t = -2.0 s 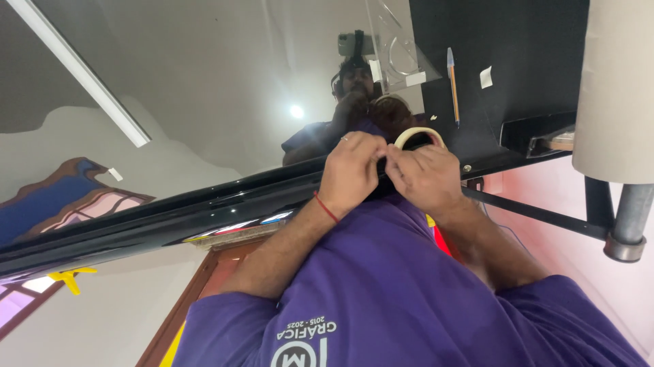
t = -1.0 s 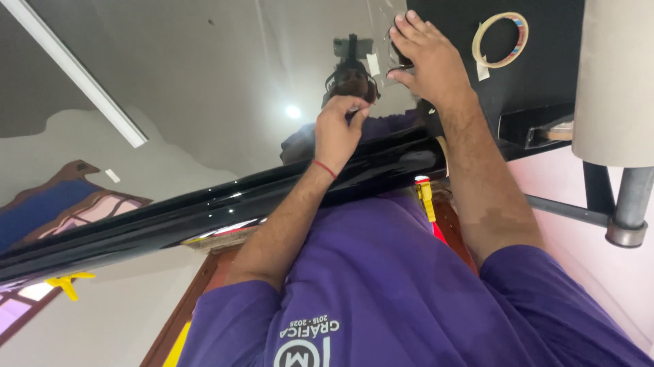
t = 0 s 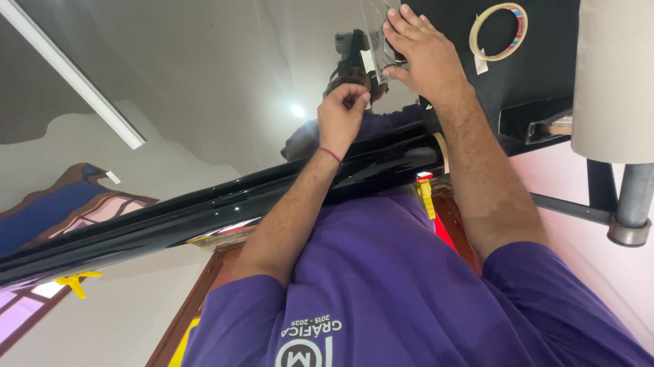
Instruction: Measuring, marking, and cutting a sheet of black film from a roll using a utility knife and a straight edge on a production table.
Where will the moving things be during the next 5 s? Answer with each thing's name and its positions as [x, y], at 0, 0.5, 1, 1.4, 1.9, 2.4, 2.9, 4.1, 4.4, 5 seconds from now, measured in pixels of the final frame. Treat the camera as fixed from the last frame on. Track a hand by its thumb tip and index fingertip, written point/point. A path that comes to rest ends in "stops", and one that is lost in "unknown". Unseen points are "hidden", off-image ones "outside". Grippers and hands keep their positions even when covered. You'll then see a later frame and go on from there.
orange ballpoint pen: hidden hidden hidden hidden hidden hidden hidden [451, 70] [403, 122] [396, 119]
small piece of masking tape: [368, 104] [376, 90] stops
left hand: [367, 96]/[367, 95] [372, 83]/[372, 80] [372, 85]/[372, 82] [373, 83]/[362, 81] [378, 90]/[375, 80] [386, 90]/[370, 57] [372, 65]/[371, 30] [380, 63]/[369, 43] stops
right hand: [387, 73]/[385, 25] [386, 73]/[383, 25] [385, 72]/[382, 26] [385, 74]/[382, 27] [386, 75]/[384, 26] [387, 74]/[385, 25] [386, 75]/[386, 26] [447, 95]/[453, 97] [385, 109]/[393, 107] [384, 108]/[388, 105]

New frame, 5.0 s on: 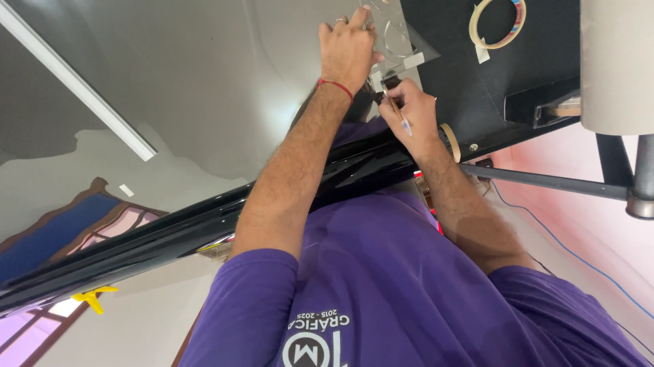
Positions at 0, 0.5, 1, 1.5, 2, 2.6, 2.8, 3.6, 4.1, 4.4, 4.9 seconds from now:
orange ballpoint pen: [399, 111] [398, 111] [397, 112] [411, 104] [421, 73] [406, 76] [404, 79] [447, 38] [448, 96] stops
clear triangular set square: [396, 39] [398, 39] [397, 39] [400, 37] [423, 12] [445, 8] [445, 5] [434, 4] [429, 28] stops
small piece of masking tape: [367, 55] [367, 55] [367, 55] [367, 55] [367, 55] [370, 50] [373, 51] [324, 203] [292, 300] [248, 335] outside
left hand: [379, 59]/[368, 35] [379, 60]/[369, 33] [379, 60]/[370, 32] [376, 59]/[372, 28] [366, 53]/[362, 50] [361, 45]/[359, 46] [360, 50]/[360, 49] [331, 190]/[321, 198] [300, 274]/[302, 270] [264, 315]/[260, 309] [267, 343]/[265, 338]
right hand: [385, 102]/[389, 99] [386, 101]/[391, 99] [385, 102]/[390, 99] [394, 85]/[393, 77] [406, 69]/[422, 37] [389, 89]/[401, 46] [388, 89]/[400, 45] [444, 65]/[433, 38] [309, 263]/[305, 255] [271, 293]/[269, 281] [265, 325]/[272, 326]

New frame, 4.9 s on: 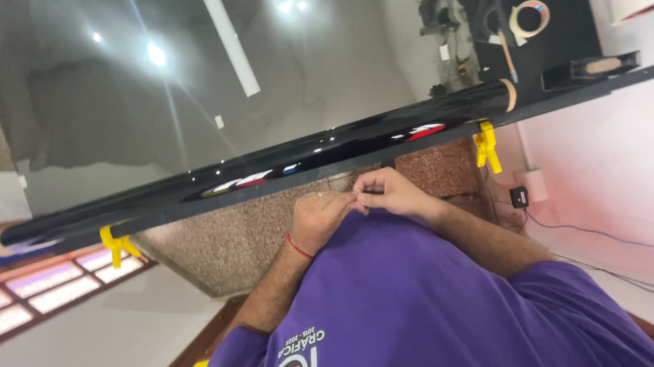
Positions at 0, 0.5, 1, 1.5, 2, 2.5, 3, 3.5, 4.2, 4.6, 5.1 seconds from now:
small piece of masking tape: [356, 197] [372, 189] hidden hidden hidden hidden hidden hidden hidden hidden hidden
small piece of masking tape: [520, 40] [520, 40] [520, 40] [520, 40] [520, 40] [513, 44] [512, 43] [511, 42] [257, 231] [151, 298] [11, 343]
left hand: [359, 202]/[358, 195] [375, 200]/[375, 190] [363, 197]/[361, 195] [374, 181]/[364, 181] [387, 155]/[385, 153] [388, 147]/[386, 144] [381, 145]/[377, 147] [371, 153]/[369, 150] [275, 227]/[275, 220] [178, 284]/[176, 280] [53, 324]/[63, 316]
right hand: [352, 200]/[357, 204] [370, 194]/[377, 190] [364, 194]/[355, 184] [417, 135]/[416, 127] [477, 79]/[477, 73] [505, 54]/[508, 50] [516, 52]/[521, 54] [511, 48]/[510, 40] [291, 201]/[284, 195] [214, 251]/[206, 245] [112, 291]/[111, 291]

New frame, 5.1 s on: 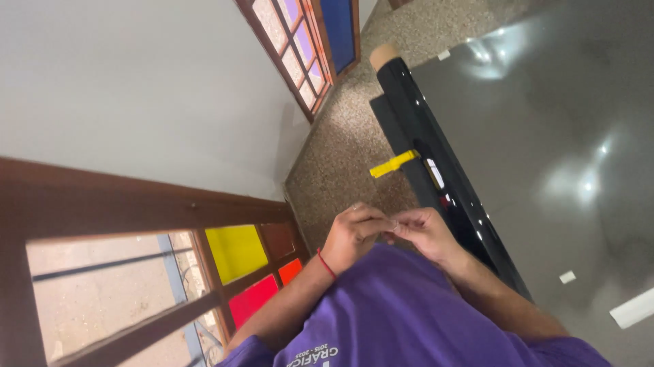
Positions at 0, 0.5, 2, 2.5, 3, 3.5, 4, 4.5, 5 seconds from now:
left hand: [384, 218]/[394, 227] [352, 103]/[354, 105] outside outside outside outside outside outside outside
right hand: [391, 228]/[388, 223] [359, 127]/[359, 127] outside outside outside outside outside outside outside

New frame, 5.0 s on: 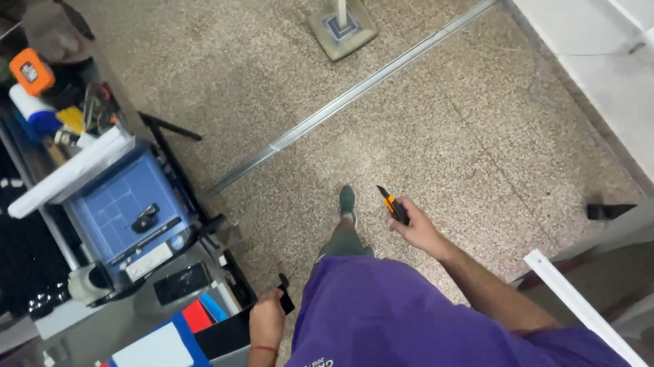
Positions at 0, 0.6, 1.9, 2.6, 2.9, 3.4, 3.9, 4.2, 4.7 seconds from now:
orange and black utility knife: [393, 206] [471, 93] outside outside outside outside [505, 25] [452, 108] [355, 197]
left hand: [278, 302]/[283, 298] [389, 32]/[384, 42] outside outside outside outside [501, 6]/[499, 6] [491, 96]/[483, 95] [423, 216]/[424, 218]
right hand: [391, 224]/[391, 211] [448, 101]/[455, 101] outside outside outside outside [495, 23]/[518, 38] [441, 95]/[453, 117] [356, 189]/[351, 206]

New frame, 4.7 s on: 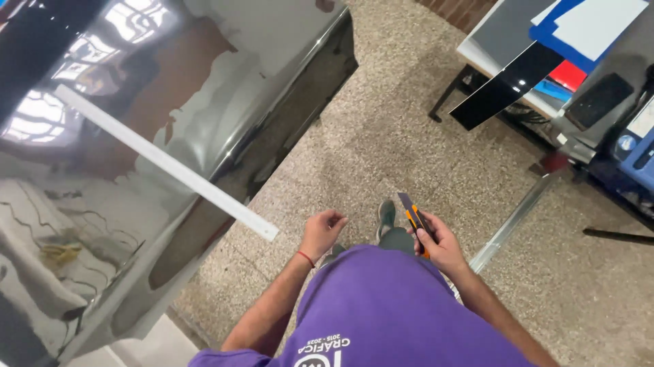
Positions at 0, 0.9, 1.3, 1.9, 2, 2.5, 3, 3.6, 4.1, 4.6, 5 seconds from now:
long metal straight edge: [166, 161] [146, 125] [143, 94] outside outside outside outside outside outside outside outside
orange and black utility knife: [416, 222] outside outside outside outside outside outside outside outside outside outside
left hand: [346, 221]/[344, 219] [247, 214]/[245, 223] [293, 168]/[295, 181] outside outside outside outside outside outside outside outside
right hand: [419, 230]/[416, 213] [392, 6]/outside outside outside outside outside outside outside outside outside outside

